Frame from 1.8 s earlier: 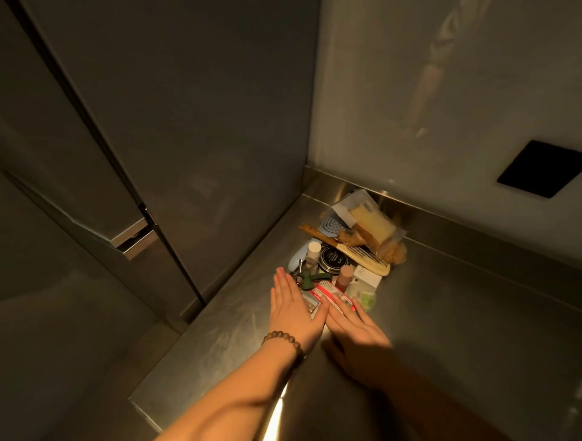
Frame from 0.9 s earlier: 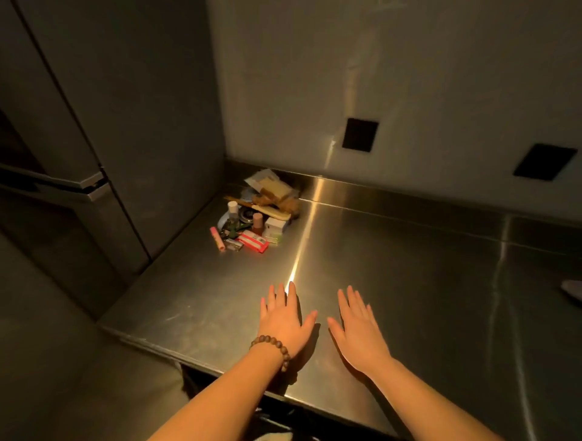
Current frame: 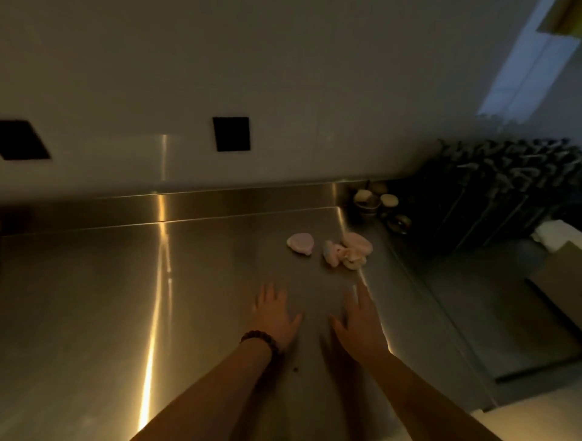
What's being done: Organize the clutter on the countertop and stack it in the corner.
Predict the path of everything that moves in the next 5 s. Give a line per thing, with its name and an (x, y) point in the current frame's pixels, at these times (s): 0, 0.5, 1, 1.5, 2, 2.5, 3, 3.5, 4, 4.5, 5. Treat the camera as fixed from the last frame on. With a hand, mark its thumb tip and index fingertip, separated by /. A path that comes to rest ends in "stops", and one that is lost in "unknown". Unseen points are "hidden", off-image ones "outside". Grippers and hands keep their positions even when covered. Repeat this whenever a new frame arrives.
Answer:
round lilac compact case: (300, 243) (304, 244) (301, 250) (254, 254) (15, 341) outside outside outside outside outside outside
pink plush pouch and scrunchie bunch: (347, 251) (344, 250) (336, 253) (298, 254) (93, 314) outside outside (0, 263) outside outside outside
left hand: (301, 307)/(282, 280) (327, 256)/(303, 228) (313, 254)/(302, 236) (268, 258)/(253, 240) (21, 350)/outside outside outside outside outside outside outside
right hand: (331, 310)/(348, 283) (338, 267)/(344, 228) (335, 261)/(334, 243) (302, 267)/(295, 247) (97, 323)/(88, 301) outside outside outside/(3, 252) outside (3, 264)/(8, 247) outside/(0, 237)

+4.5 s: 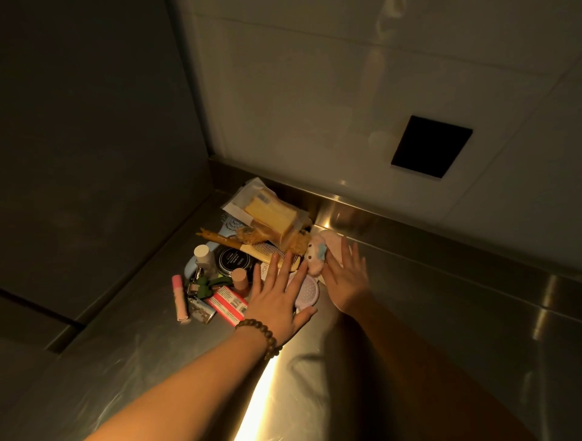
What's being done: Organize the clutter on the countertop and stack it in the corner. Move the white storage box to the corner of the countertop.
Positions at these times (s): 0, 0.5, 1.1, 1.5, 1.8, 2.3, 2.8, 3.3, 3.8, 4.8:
left hand: (317, 303)/(302, 260) (318, 297)/(300, 253) (318, 431)/(298, 359) outside outside unknown
right hand: (321, 267)/(323, 244) (327, 261)/(329, 238) (362, 421)/(371, 380) outside outside unknown

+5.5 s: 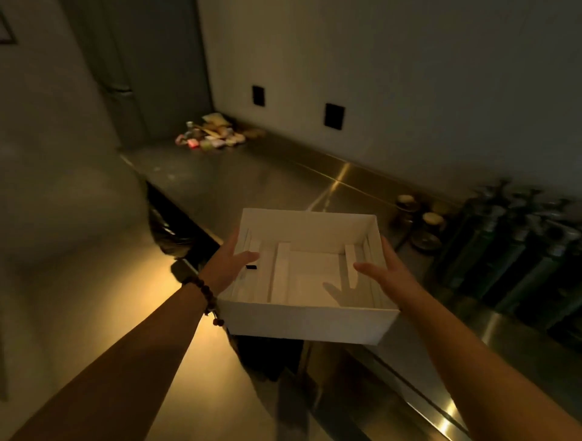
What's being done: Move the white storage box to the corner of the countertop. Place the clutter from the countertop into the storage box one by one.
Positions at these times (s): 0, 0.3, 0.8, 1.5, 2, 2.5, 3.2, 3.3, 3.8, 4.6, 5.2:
white storage box: (309, 275) (199, 232) (170, 191) (216, 149) (234, 153) (230, 143) (243, 142) (246, 142) (243, 140) stops
small brown bottle with pink cap: (199, 134) (199, 134) (199, 134) (199, 134) (199, 134) (199, 134) (199, 134) (199, 134) (199, 134) (199, 134) (203, 116)
left hand: (259, 250)/(253, 221) (145, 215)/(140, 196) (127, 173)/(117, 161) (192, 129)/(193, 119) (220, 129)/(227, 121) (215, 125)/(231, 118) (224, 134)/(240, 121) (226, 135)/(242, 121) (221, 135)/(228, 122) (184, 127)/(185, 120) (192, 127)/(195, 121)
right hand: (352, 260)/(372, 229) (229, 211)/(245, 187) (186, 172)/(201, 157) (228, 142)/(240, 134) (237, 145)/(254, 141) (216, 131)/(244, 137) (226, 136)/(255, 134) (227, 134)/(257, 135) (221, 131)/(249, 130) (186, 128)/(197, 121) (198, 130)/(202, 125)

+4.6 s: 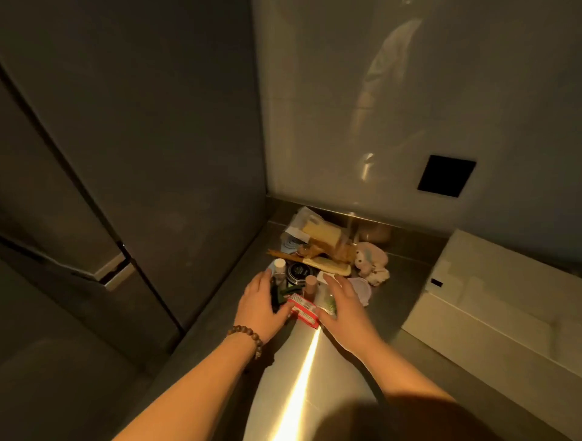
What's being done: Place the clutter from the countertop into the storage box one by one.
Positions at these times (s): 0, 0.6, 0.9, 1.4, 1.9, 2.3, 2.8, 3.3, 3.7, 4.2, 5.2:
small clear bottle with white cap: (280, 271) (281, 265) (316, 230) (496, 258) (482, 270) (479, 288) (471, 282) (461, 274) stops
small brown bottle with pink cap: (310, 287) (339, 259) (357, 241) (559, 283) (532, 294) (526, 315) (495, 278) (488, 276) (474, 282) (468, 278) (468, 279)
left hand: (297, 299)/(271, 267) (287, 273)/(287, 257) (328, 237)/(323, 221) (510, 267)/(508, 249) (489, 279)/(493, 265) (485, 290)/(484, 276) (480, 287)/(477, 273) (462, 278)/(467, 268) (452, 277)/(451, 276) (452, 273)/(450, 273) (292, 292)/(277, 266)
right hand: (311, 306)/(322, 272) (308, 280)/(306, 260) (349, 243)/(352, 228) (556, 283)/(560, 269) (524, 292)/(528, 279) (522, 310)/(526, 296) (489, 274)/(494, 277) (482, 278)/(486, 276) (464, 288)/(469, 289) (463, 279)/(458, 283) (311, 283)/(313, 256)

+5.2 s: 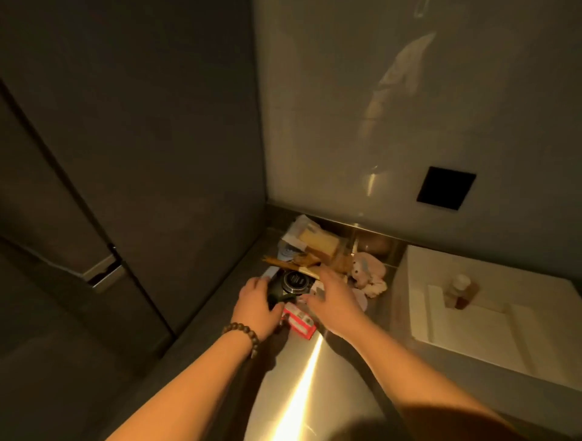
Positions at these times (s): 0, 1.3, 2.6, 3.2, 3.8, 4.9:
pink lip balm tube: hidden (386, 248) (511, 284) (482, 293) hidden (480, 293)
red and white packet: (299, 321) (430, 252) (477, 329) stops
small clear case with green contents: (328, 310) (328, 310) (328, 310) (328, 310) hidden (321, 321)
left hand: (283, 301)/(270, 274) (376, 260)/(376, 249) (474, 285)/(463, 251) (444, 313)/(420, 251) (404, 285)/(389, 264) (288, 316)/(277, 297)
right hand: (302, 293)/(305, 265) (425, 262)/(432, 240) (505, 282)/(506, 277) (475, 295)/(473, 296) (435, 265)/(443, 245) (325, 329)/(316, 312)

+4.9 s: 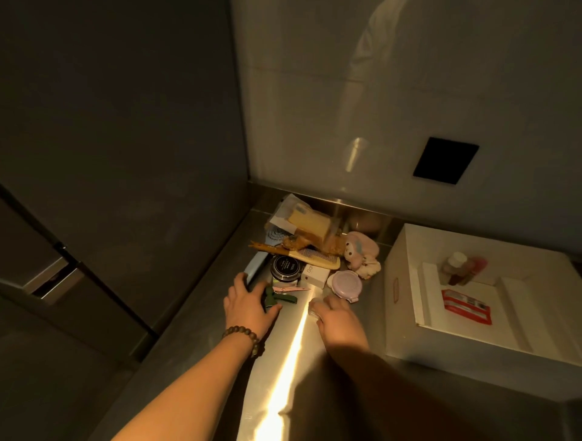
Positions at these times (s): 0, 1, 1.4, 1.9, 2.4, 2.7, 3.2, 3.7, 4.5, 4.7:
green keychain bunch: (274, 296) (419, 220) (448, 255) (422, 285) stops
small clear case with green contents: (316, 307) (488, 243) (518, 273) (501, 277) (422, 265) (403, 264) (403, 265) hidden hidden hidden
left hand: (281, 304)/(268, 284) (436, 230)/(426, 196) (452, 269)/(456, 247) (438, 263)/(439, 222) (420, 268)/(414, 223) (424, 268)/(414, 224) (424, 269)/(412, 224) (398, 254)/(381, 235) (262, 269)/(254, 265) (262, 269)/(255, 266)
right hand: (321, 316)/(310, 298) (486, 251)/(486, 226) (514, 279)/(513, 255) (501, 283)/(496, 259) (421, 267)/(417, 254) (404, 269)/(402, 258) (403, 275)/(399, 257) (409, 254)/(402, 237) (313, 265)/(304, 249) (315, 263)/(307, 253)

